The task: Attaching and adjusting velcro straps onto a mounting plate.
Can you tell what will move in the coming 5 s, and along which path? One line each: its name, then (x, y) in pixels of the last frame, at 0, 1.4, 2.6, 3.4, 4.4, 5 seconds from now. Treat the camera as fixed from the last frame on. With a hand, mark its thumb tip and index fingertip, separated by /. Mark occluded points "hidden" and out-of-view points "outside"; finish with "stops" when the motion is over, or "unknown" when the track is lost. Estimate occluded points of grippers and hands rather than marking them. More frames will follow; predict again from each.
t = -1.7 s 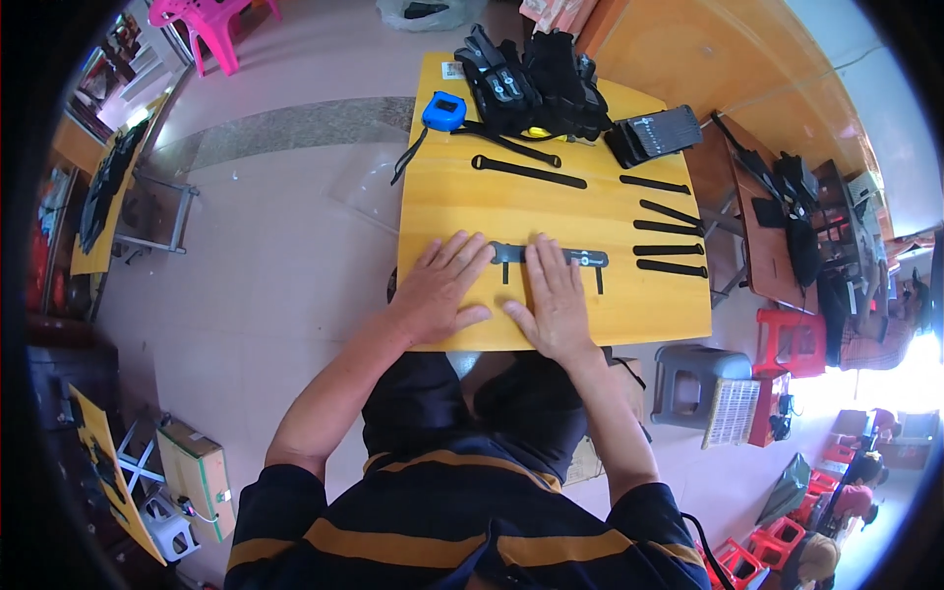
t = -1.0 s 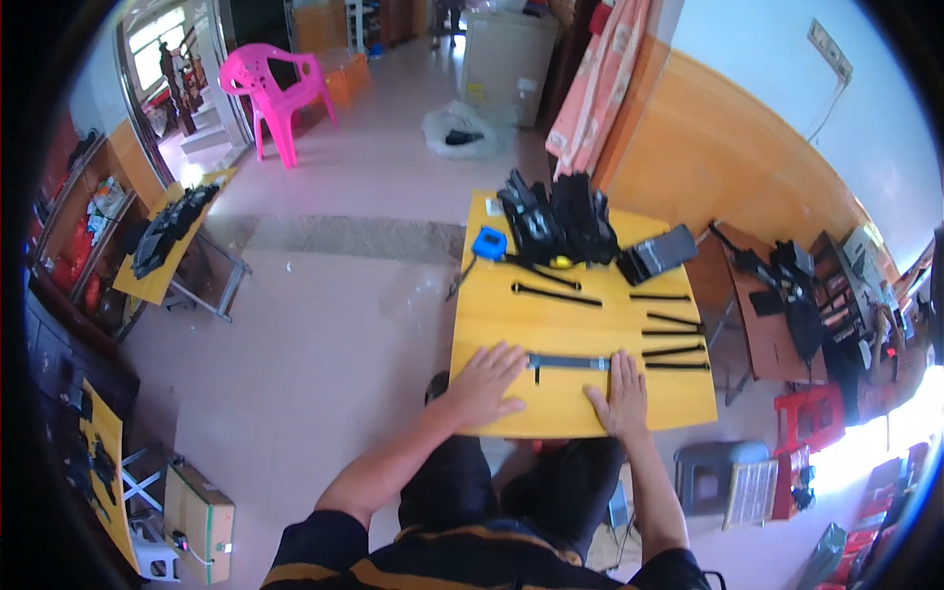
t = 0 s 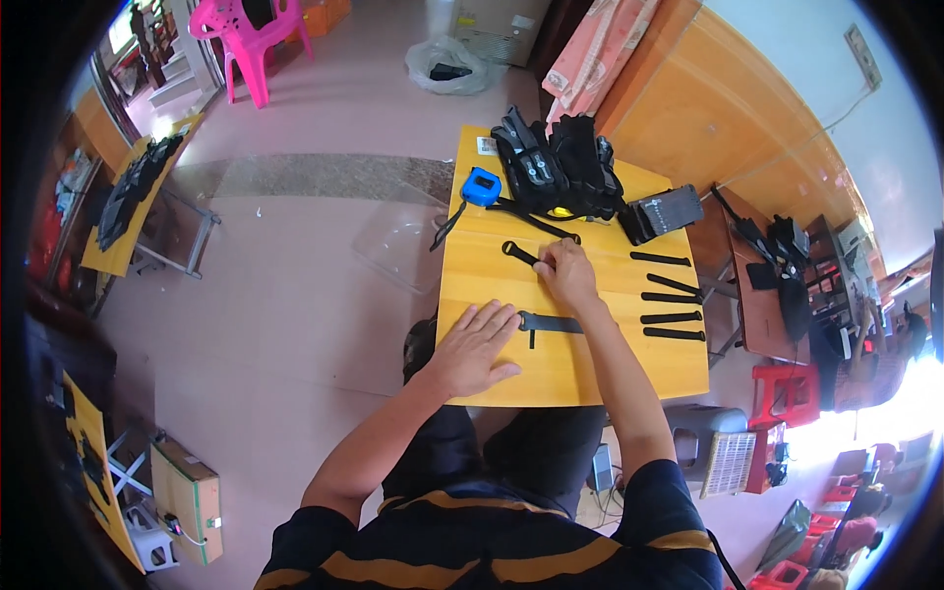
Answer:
black velcro strap with white logo: (537, 264) (551, 373) (571, 337) (568, 331) stops
left hand: (515, 368)/(515, 316) (511, 351)/(508, 358) (516, 332)/(512, 323) (507, 330)/(505, 315) (506, 330)/(506, 319) (508, 329)/(510, 321)
right hand: (539, 266)/(545, 260) (563, 390)/(571, 370) (609, 336)/(609, 336) stops

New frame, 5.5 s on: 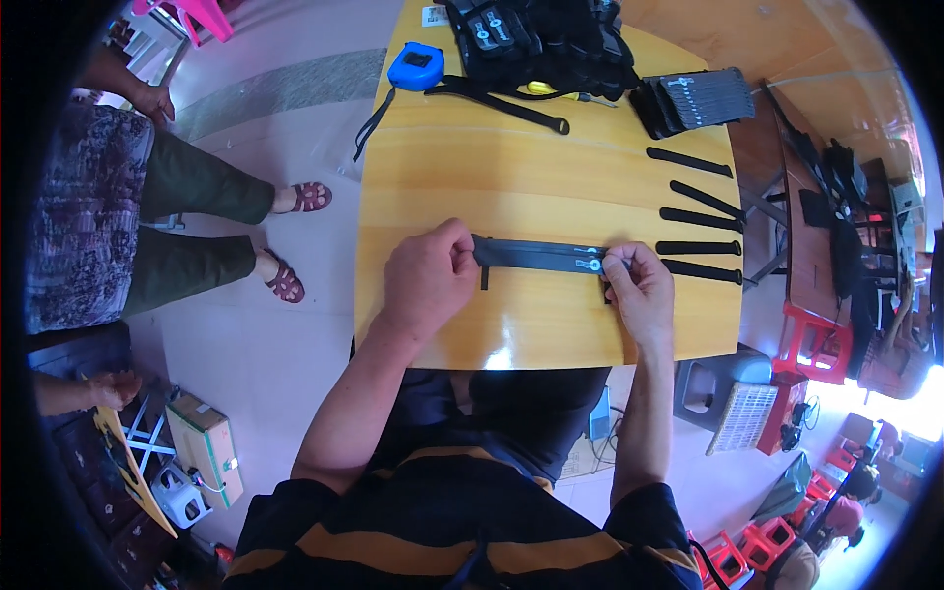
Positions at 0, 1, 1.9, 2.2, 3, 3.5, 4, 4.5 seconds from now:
black velcro strap with white logo: (544, 260) (545, 256) (561, 251) (565, 251) (556, 254) (557, 252) (564, 256) (395, 238)
left hand: (462, 253)/(461, 249) (463, 249)/(463, 247) (553, 272)/(556, 254) (558, 271)/(559, 251) (559, 271)/(557, 244) (555, 244)/(546, 239) (576, 278)/(570, 245) (360, 235)/(365, 255)
right hand: (607, 257)/(607, 257) (607, 255)/(623, 264) (615, 253)/(622, 259) (608, 261)/(618, 265) (581, 260)/(587, 265) (586, 231)/(584, 244) (575, 226)/(585, 235) (572, 219)/(580, 225)

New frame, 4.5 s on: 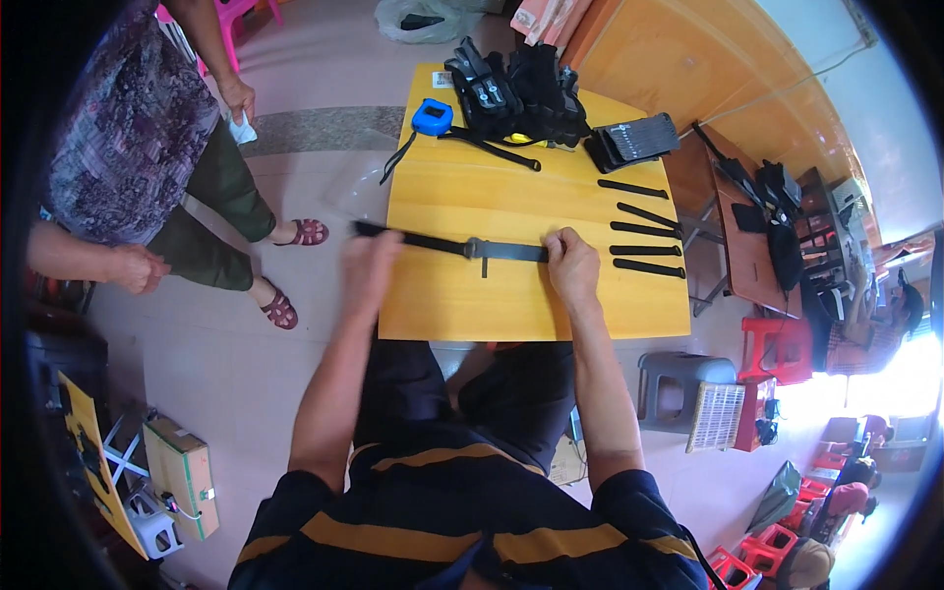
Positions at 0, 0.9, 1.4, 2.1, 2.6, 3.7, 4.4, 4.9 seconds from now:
black velcro strap with white logo: (419, 240) (527, 294) (533, 284) (538, 272) (540, 270) (539, 269) (536, 262) (463, 303)
left hand: (394, 235)/(392, 254) (459, 287)/(446, 274) (464, 269)/(459, 274) (474, 275)/(479, 261) (473, 272)/(478, 258) (466, 266)/(472, 255) (469, 265)/(476, 248) (447, 260)/(453, 254)
right hand: (549, 237)/(554, 243) (515, 292)/(518, 289) (554, 274)/(550, 274) (557, 264)/(553, 264) (552, 265)/(549, 265) (554, 263)/(552, 264) (504, 267)/(509, 260) (500, 285)/(495, 255)

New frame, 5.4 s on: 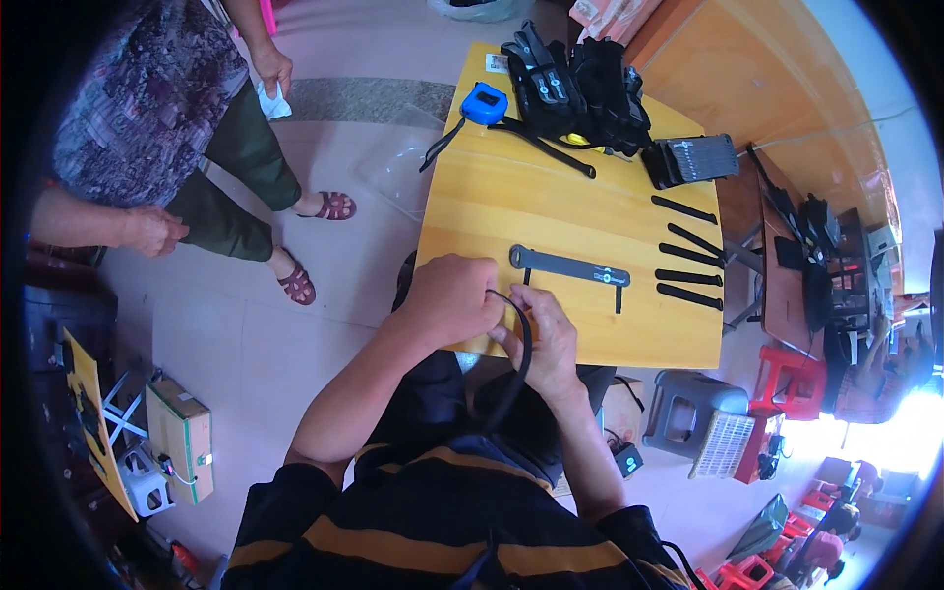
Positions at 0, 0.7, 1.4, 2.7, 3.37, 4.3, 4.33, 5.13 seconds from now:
black velcro strap with white logo: (525, 347) (589, 288) (582, 273) (577, 270) stops
left hand: (487, 294)/(481, 291) (512, 307)/(512, 289) (511, 294)/(518, 273) (508, 293)/(515, 267) stops
right hand: (496, 331)/(515, 289) (554, 276)/(554, 275) (546, 265)/(551, 266) (543, 264)/(549, 264) (544, 264)/(548, 265) (542, 263)/(546, 266) (542, 263)/(546, 266) (599, 268)/(599, 274)

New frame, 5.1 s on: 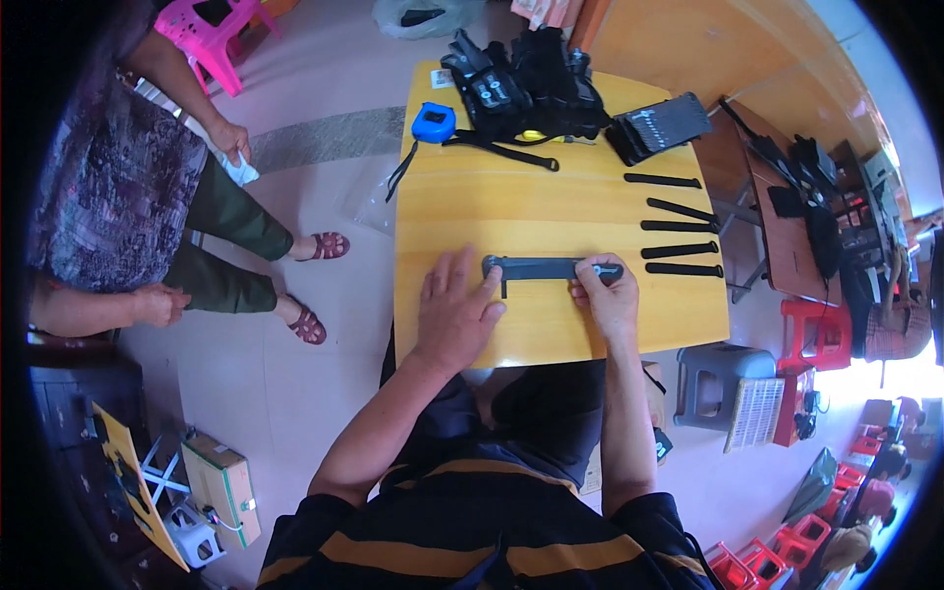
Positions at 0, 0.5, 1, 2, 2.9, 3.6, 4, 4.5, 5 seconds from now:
left hand: (497, 307)/(496, 272) (492, 303)/(491, 269) (491, 307)/(492, 270) (492, 305)/(494, 268) (493, 318)/(493, 276) (495, 322)/(495, 278) (494, 319)/(494, 274) (493, 311)/(492, 267) (609, 286)/(593, 271)
right hand: (579, 261)/(582, 267) (600, 264)/(606, 274) (484, 323)/(500, 266) (573, 303)/(603, 258) (609, 298)/(621, 270) (589, 281)/(591, 268) (572, 281)/(582, 268) (620, 258)/(624, 258) (598, 254)/(612, 263)

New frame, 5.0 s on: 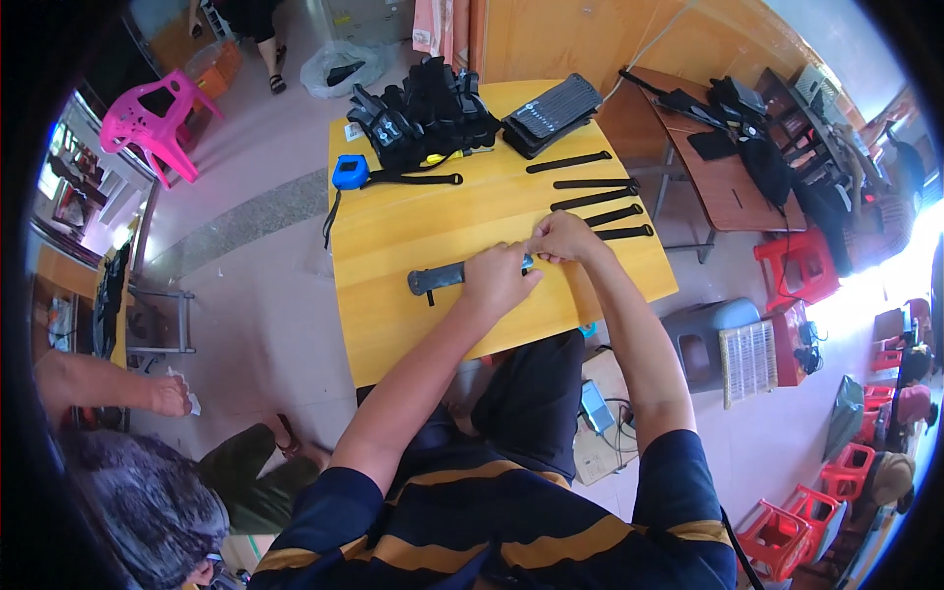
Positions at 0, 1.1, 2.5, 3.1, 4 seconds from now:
black velcro strap with white logo: (466, 273) (463, 272) (467, 269) (470, 267) (414, 242)
left hand: (536, 272)/(518, 263) (514, 253)/(509, 259) (442, 248)/(451, 254) (441, 279)/(440, 272) (446, 271)/(435, 282)
right hand: (524, 248)/(539, 252) (529, 251)/(543, 246) (483, 286)/(487, 272) (481, 288)/(486, 268) (467, 277)/(464, 272)

